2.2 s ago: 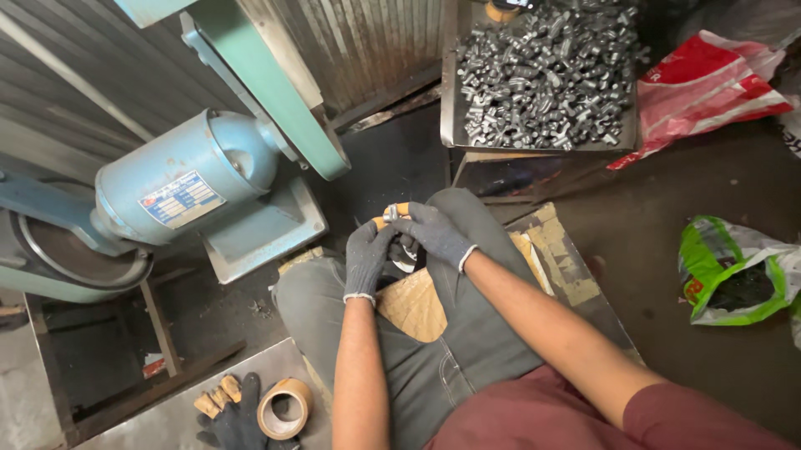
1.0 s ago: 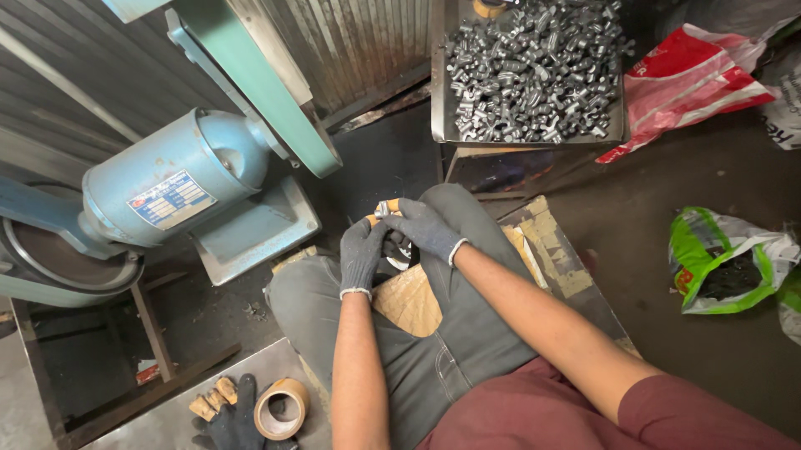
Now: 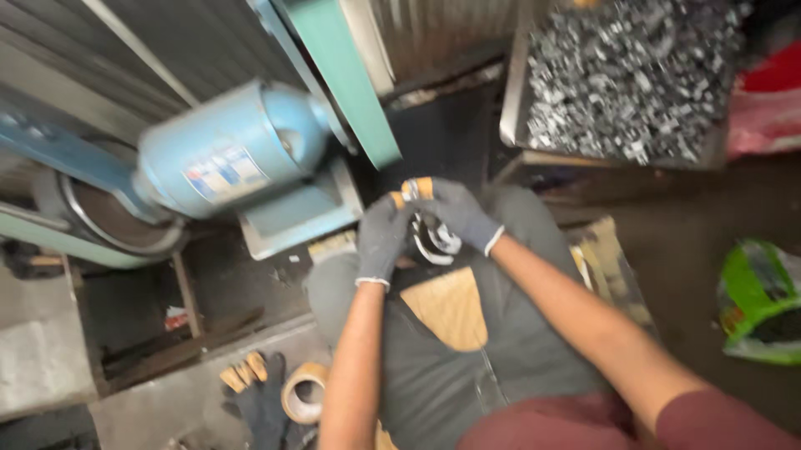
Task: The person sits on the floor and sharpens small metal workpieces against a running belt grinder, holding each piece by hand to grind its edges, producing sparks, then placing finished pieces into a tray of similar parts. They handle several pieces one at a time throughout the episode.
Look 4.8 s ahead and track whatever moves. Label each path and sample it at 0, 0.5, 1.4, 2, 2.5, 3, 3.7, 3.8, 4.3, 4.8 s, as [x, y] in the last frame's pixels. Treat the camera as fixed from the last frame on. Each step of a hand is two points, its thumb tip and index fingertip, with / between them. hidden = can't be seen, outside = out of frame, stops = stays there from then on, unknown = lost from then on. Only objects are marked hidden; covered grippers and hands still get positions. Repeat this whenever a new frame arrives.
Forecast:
small shiny metal workpiece: [411, 191] [403, 185] [412, 173] [418, 184] [402, 183] [419, 188] [402, 182] [399, 182] [413, 168] [416, 184]
left hand: [411, 207]/[408, 205] [403, 191]/[402, 196] [412, 188]/[409, 195] [412, 190]/[406, 180] [401, 184]/[399, 200] [405, 187]/[411, 182] [400, 187]/[394, 208] [401, 186]/[398, 209] [411, 180]/[409, 194] [403, 189]/[408, 182]
right hand: [415, 203]/[410, 191] [412, 189]/[407, 186] [423, 181]/[418, 175] [424, 190]/[429, 174] [412, 177]/[413, 176] [436, 188]/[434, 175] [413, 181]/[410, 188] [410, 176]/[408, 181] [421, 167]/[417, 172] [427, 191]/[420, 167]

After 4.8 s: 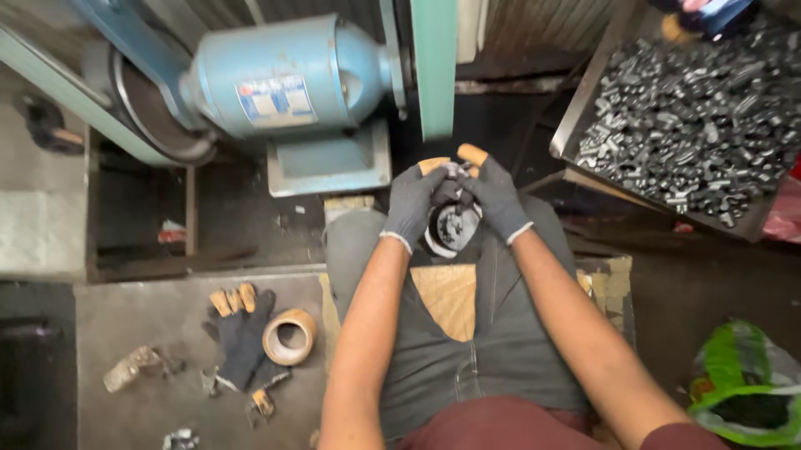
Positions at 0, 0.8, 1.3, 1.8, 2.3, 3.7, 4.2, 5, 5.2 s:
small shiny metal workpiece: [454, 169] [438, 164] hidden hidden hidden hidden hidden hidden hidden
small shiny metal workpiece: hidden hidden hidden hidden [477, 201] [440, 164] [436, 163] [446, 174] [450, 175]
left hand: [442, 169]/[448, 164] [436, 168]/[429, 182] [439, 185]/[431, 188] [482, 209]/[475, 207] [473, 214]/[470, 204] [437, 182]/[427, 189] [435, 176]/[426, 190] [442, 177]/[437, 164] [443, 176]/[442, 169]
right hand: [464, 178]/[463, 153] [452, 165]/[450, 162] [505, 165]/[509, 154] [600, 140]/[614, 130] [483, 212]/[490, 183] [445, 172]/[440, 166] [440, 169]/[440, 171] [449, 180]/[456, 169] [452, 181]/[447, 183]

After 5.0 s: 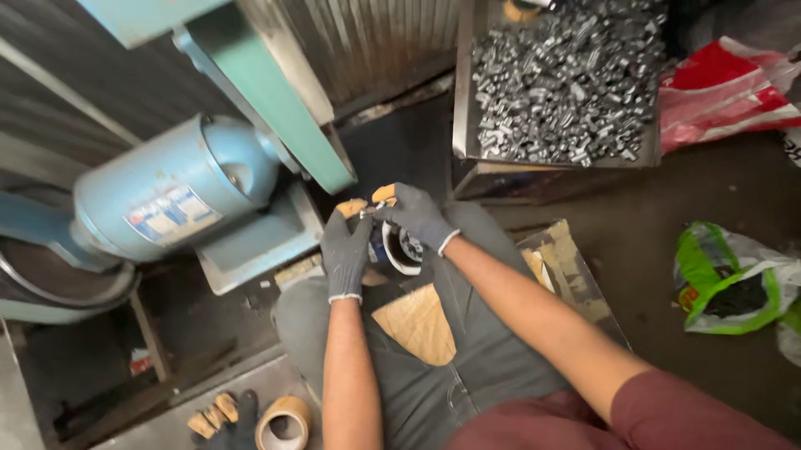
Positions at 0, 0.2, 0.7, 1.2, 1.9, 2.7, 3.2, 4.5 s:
left hand: [367, 215]/[359, 204] [367, 214]/[365, 206] [365, 197]/[367, 210] [361, 201]/[359, 214] [366, 216]/[357, 203] [369, 207]/[367, 217] [370, 209]/[369, 212] [411, 239]/[420, 231]
right hand: [378, 212]/[381, 198] [380, 213]/[377, 215] [375, 187]/[376, 184] [376, 195]/[374, 198] [383, 209]/[378, 212] [386, 199]/[382, 202] [397, 196]/[393, 191] [412, 255]/[410, 236]

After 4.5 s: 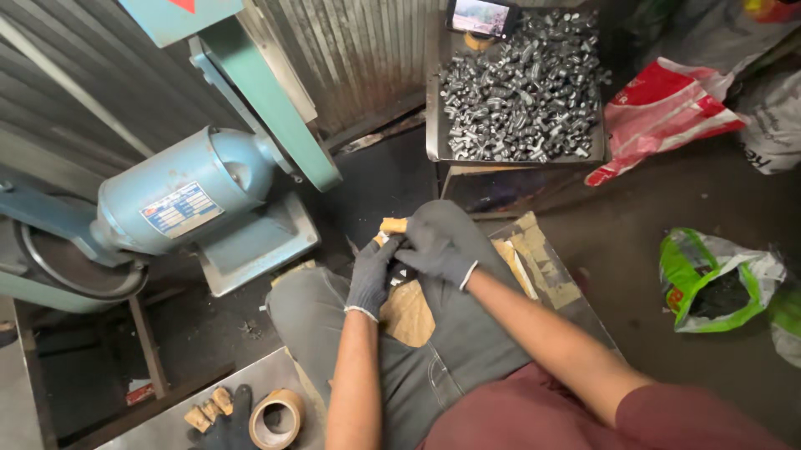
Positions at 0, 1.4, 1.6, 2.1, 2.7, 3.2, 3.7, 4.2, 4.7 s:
small shiny metal workpiece: hidden [392, 228] [393, 228] [352, 220] [349, 212] [346, 214] [347, 209] [352, 193] [357, 213]
left hand: [394, 240]/[403, 234] [392, 241]/[396, 239] [394, 239]/[400, 237] [352, 223]/[350, 230] [352, 221]/[349, 235] [348, 222]/[348, 238] [349, 218]/[349, 226] [349, 203]/[355, 202] [353, 216]/[350, 209]
right hand: [397, 256]/[395, 240] [397, 232]/[391, 225] [395, 237]/[387, 230] [356, 223]/[356, 221] [357, 215]/[352, 205] [354, 220]/[352, 221] [351, 213]/[348, 208] [361, 203]/[359, 195] [361, 216]/[361, 214]

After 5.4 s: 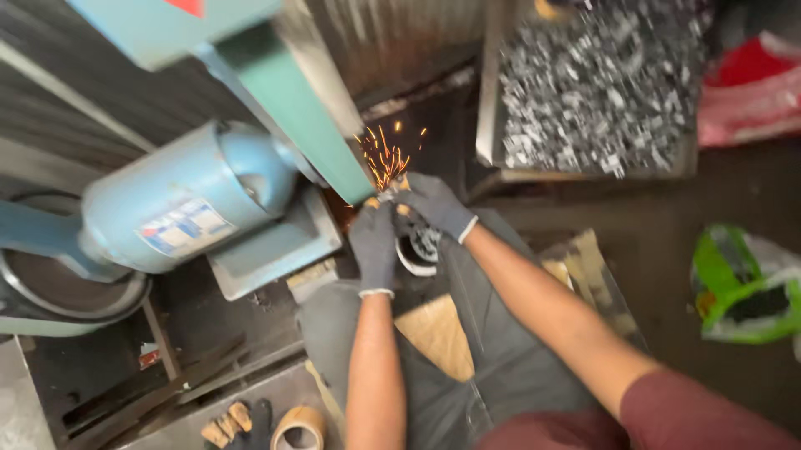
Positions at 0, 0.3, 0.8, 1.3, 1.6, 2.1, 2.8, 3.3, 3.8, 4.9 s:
small shiny metal workpiece: [387, 195] [384, 212] [375, 205] [386, 205] [387, 194] hidden hidden hidden hidden hidden
small shiny metal workpiece: hidden hidden hidden hidden hidden hidden hidden [412, 230] [414, 231] [375, 208]
left hand: [384, 200]/[388, 209] [374, 218]/[373, 204] [371, 212]/[371, 227] [384, 215]/[381, 224] [385, 201]/[385, 214] [408, 227]/[401, 225] [433, 248]/[431, 237] [414, 244]/[418, 238] [412, 246]/[414, 246] [377, 223]/[374, 241]
right hand: [394, 196]/[393, 186] [395, 225]/[383, 209] [384, 209]/[386, 216] [402, 207]/[399, 212] [394, 185]/[394, 191] [514, 156]/[525, 139] [515, 148]/[530, 115] [422, 242]/[418, 220] [417, 242]/[426, 244] [382, 216]/[374, 207]

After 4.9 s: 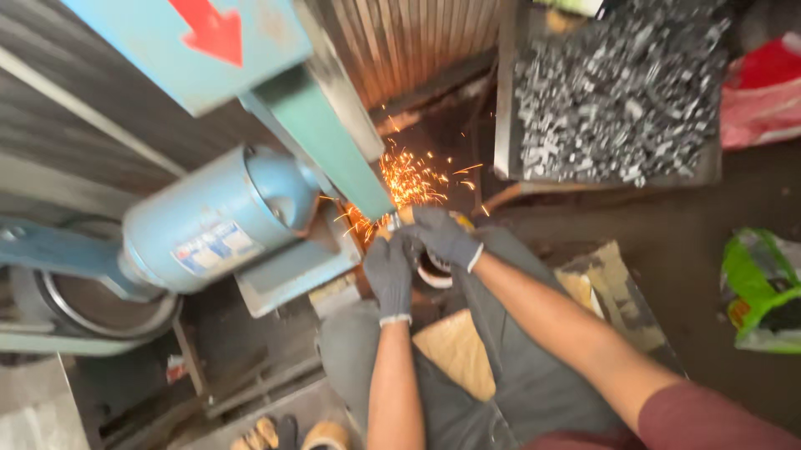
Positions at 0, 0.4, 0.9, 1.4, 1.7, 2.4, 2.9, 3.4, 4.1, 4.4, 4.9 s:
small shiny metal workpiece: [393, 221] [393, 219] [399, 203] [401, 228] [406, 229] [398, 219] [400, 220] [403, 230] [392, 221] [394, 221] [404, 205]
left hand: [396, 236]/[393, 254] [395, 228]/[396, 240] [398, 218]/[402, 219] [404, 236]/[397, 227] [402, 238]/[394, 227] [392, 222]/[396, 236] [399, 229]/[395, 234] [389, 232]/[396, 234] [390, 232]/[388, 246] [393, 229]/[391, 244] [398, 215]/[402, 223]
right hand: [401, 230]/[393, 221] [400, 226]/[395, 220] [410, 209]/[406, 208] [411, 230]/[409, 219] [410, 232]/[415, 215] [406, 214]/[402, 216] [416, 221]/[414, 215] [413, 230]/[408, 215] [404, 223]/[406, 229] [405, 219]/[400, 217] [416, 202]/[410, 202]

